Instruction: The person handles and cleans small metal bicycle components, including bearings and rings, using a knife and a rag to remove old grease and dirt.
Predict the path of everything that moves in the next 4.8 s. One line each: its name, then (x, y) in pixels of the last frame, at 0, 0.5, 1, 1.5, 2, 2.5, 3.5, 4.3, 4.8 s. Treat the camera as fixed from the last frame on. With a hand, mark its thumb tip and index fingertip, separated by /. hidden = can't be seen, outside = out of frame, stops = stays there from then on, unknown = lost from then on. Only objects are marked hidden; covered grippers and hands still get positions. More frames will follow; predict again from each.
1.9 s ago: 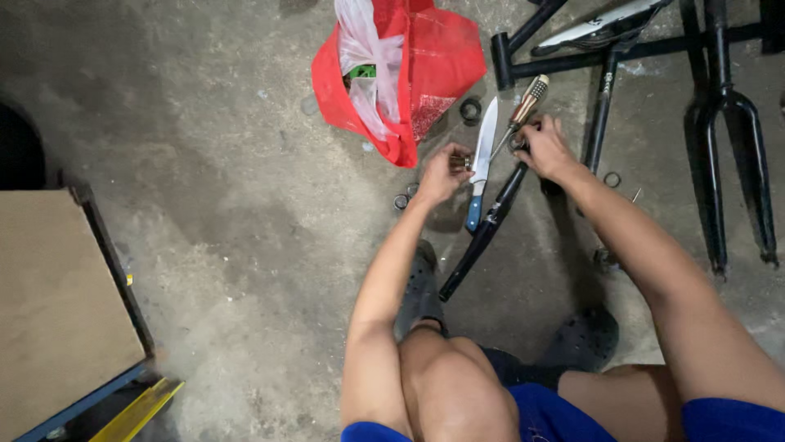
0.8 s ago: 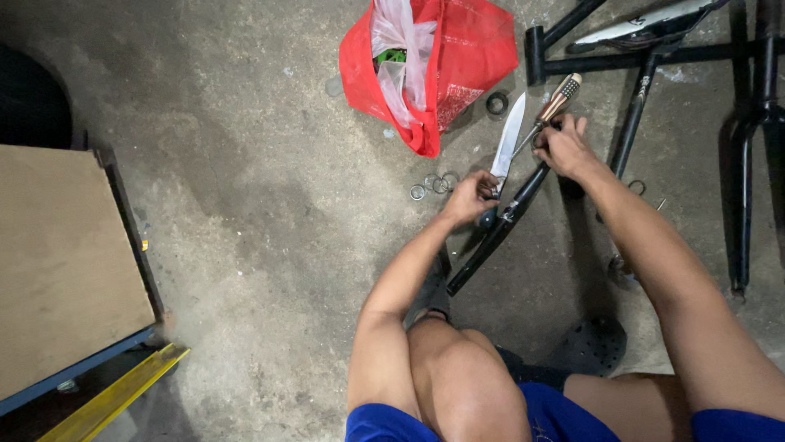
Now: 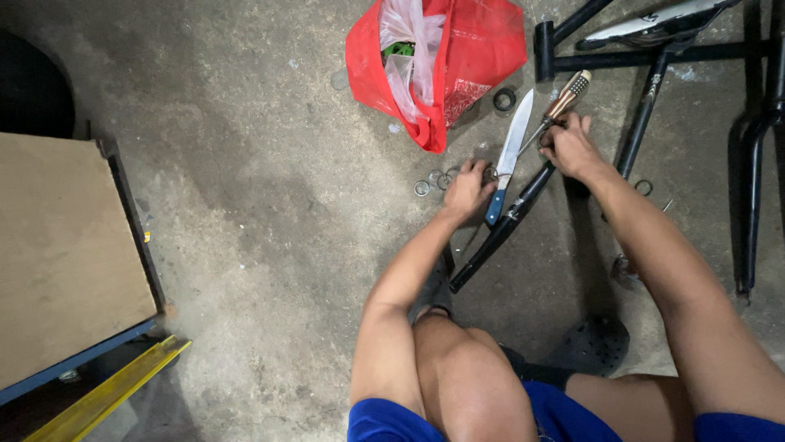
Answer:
black headset cup: (504, 99) (504, 99) (504, 99) (504, 99) (504, 99) (507, 101) (505, 128) (517, 141) (515, 141)
thin metal ring: (488, 174) (469, 176) (485, 152) (507, 145) (479, 160) (477, 162) (477, 162) hidden hidden
left hand: (494, 184)/(486, 161) (433, 156)/(433, 134) (448, 165)/(447, 151) (479, 196)/(478, 188) (480, 185)/(473, 173) (471, 153)/(470, 166) (485, 127)/(481, 110) (506, 137)/(519, 115) (513, 132)/(514, 110)
right hand: (545, 156)/(546, 146) (470, 194)/(469, 166) (477, 168)/(487, 145) (502, 160)/(516, 141) (483, 175)/(489, 147) (502, 122)/(523, 92) (504, 154)/(516, 117) (515, 164)/(523, 125) (514, 164)/(522, 126)

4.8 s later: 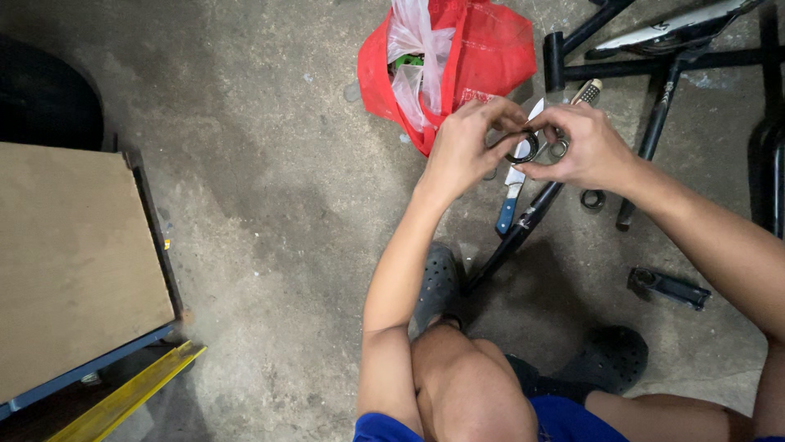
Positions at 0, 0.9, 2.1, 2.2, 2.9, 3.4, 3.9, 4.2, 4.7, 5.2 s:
black headset cup: (521, 147) (526, 150) (523, 168) (525, 168) (525, 148) (519, 135) (522, 126) (526, 124) (507, 138) (505, 148)
left hand: (520, 139)/(520, 117) (514, 141)/(520, 126) (517, 157)/(519, 138) (519, 156)/(520, 138) (511, 149)/(506, 139) (505, 140)/(503, 121) (508, 131)/(507, 113) (513, 129)/(514, 114) (497, 139)/(491, 137) (501, 147)/(490, 148)
right hand: (522, 171)/(531, 134) (526, 170)/(530, 135) (534, 191)/(530, 153) (535, 191)/(529, 154) (546, 144)/(519, 145) (538, 127)/(515, 134) (540, 115)/(516, 126) (551, 109)/(522, 120) (537, 138)/(523, 151) (555, 173)/(570, 142)

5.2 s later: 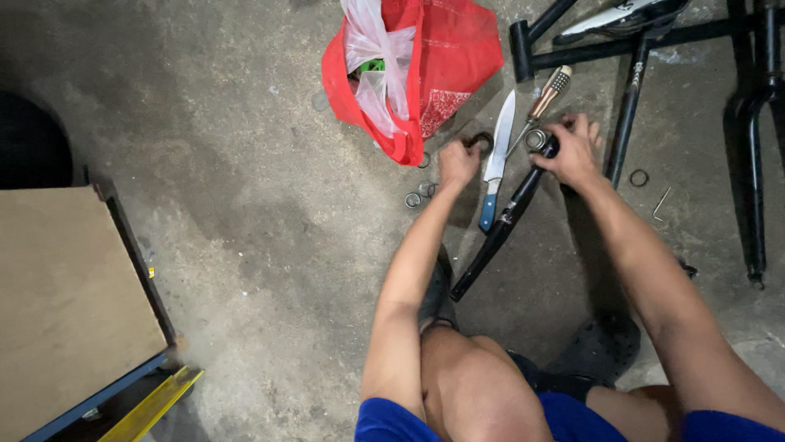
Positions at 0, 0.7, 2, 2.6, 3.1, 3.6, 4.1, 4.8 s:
cup with silver bearing: (540, 141) (534, 154) (525, 167) (527, 157) (521, 159) (519, 159) hidden hidden
thin metal ring: hidden (465, 169) (465, 169) (465, 169) (465, 169) (468, 161) (505, 127) (522, 129)
thin metal bearing ring: hidden hidden hidden (504, 146) (482, 135) (472, 131) (490, 125) (498, 132)
left hand: (478, 144)/(467, 145) (510, 164)/(520, 149) (507, 171)/(508, 159) (502, 145)/(505, 144) (470, 139)/(478, 139) (453, 139)/(460, 133) (476, 139)/(478, 106) (502, 154)/(489, 108)
right hand: (535, 164)/(547, 132) (525, 168)/(535, 140) (521, 184)/(523, 154) (524, 175)/(533, 149) (511, 172)/(519, 142) (462, 182)/(462, 161) (529, 120)/(511, 114) (546, 109)/(530, 126)

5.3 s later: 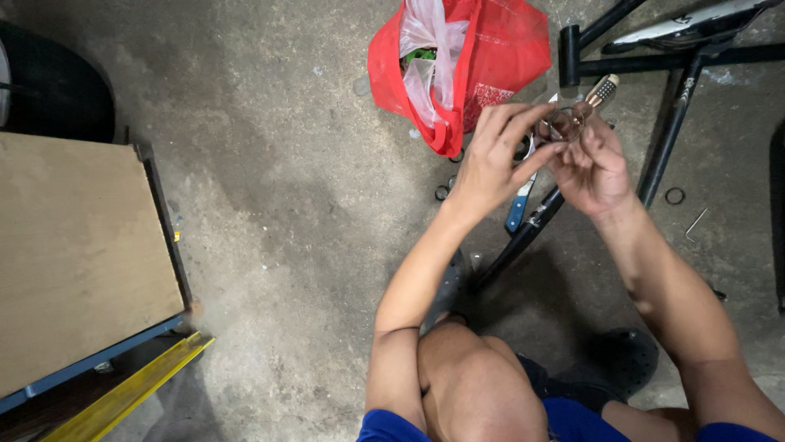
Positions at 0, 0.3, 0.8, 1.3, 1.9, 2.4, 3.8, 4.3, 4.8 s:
thin metal ring: (569, 123) (563, 132) (564, 138) (555, 132) (543, 131) (531, 132) (537, 132) (515, 148) (512, 157)
thin metal bearing ring: (559, 124) (563, 132) (564, 138) (556, 132) (543, 131) (530, 133) (537, 132) (517, 147) (512, 157)
left hand: (555, 152)/(545, 104) (562, 159)/(557, 109) (559, 164)/(562, 114) (553, 162)/(548, 110) (526, 131)/(525, 118) (512, 130)/(512, 124) (512, 124)/(531, 111) (457, 152)/(458, 145) (461, 164)/(454, 144)
right hand: (592, 137)/(573, 109) (591, 140)/(563, 109) (589, 145)/(566, 125) (579, 133)/(553, 113) (558, 128)/(540, 122) (550, 129)/(529, 130) (531, 153)/(547, 114) (510, 167)/(521, 137) (509, 173)/(515, 147)

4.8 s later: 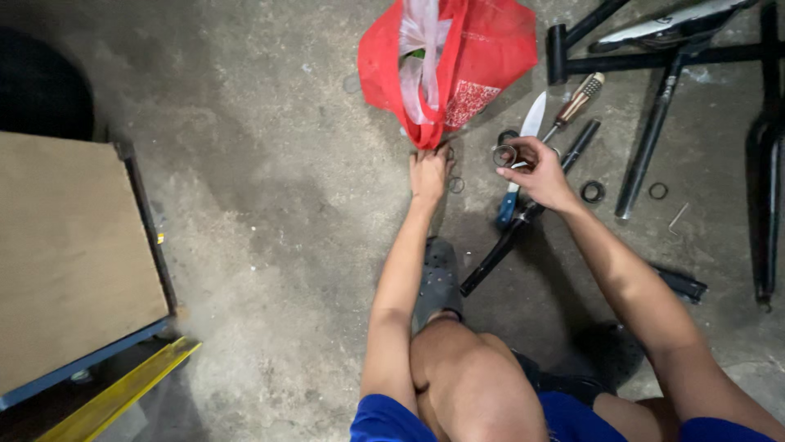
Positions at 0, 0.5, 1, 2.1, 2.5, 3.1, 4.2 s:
left hand: (453, 163)/(446, 144) (503, 163)/(495, 136) (510, 164)/(504, 138) (506, 156)/(505, 138) (503, 150)/(503, 141) (505, 151)/(504, 143) (506, 154)/(504, 150)
right hand: (501, 173)/(506, 146) (513, 163)/(515, 132) (514, 168)/(513, 135) (520, 158)/(512, 144) (521, 158)/(511, 145) (522, 156)/(512, 147) (525, 155)/(522, 152)

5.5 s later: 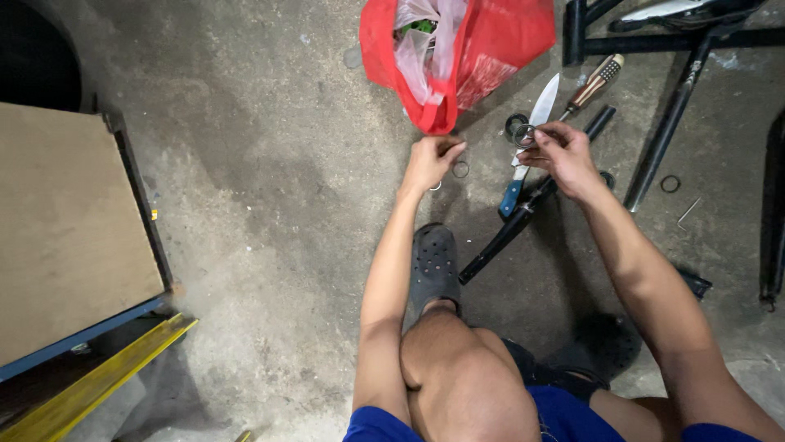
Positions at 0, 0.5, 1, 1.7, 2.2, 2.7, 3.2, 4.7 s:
thin dark washer ring: (451, 146) (502, 132) (515, 132) (520, 133) (522, 135) (523, 131) (522, 129) (518, 143)
left hand: (462, 147)/(457, 143) (494, 123)/(495, 120) (507, 127)/(504, 118) (509, 128)/(508, 117) (511, 137)/(514, 120) (506, 138)/(507, 112) (505, 138)/(507, 112) (503, 144)/(504, 130)
right hand: (539, 133)/(534, 132) (526, 133)/(518, 129) (531, 136)/(522, 126) (534, 136)/(523, 127) (535, 138)/(528, 135) (544, 127)/(530, 121) (542, 134)/(528, 120) (531, 139)/(519, 135)

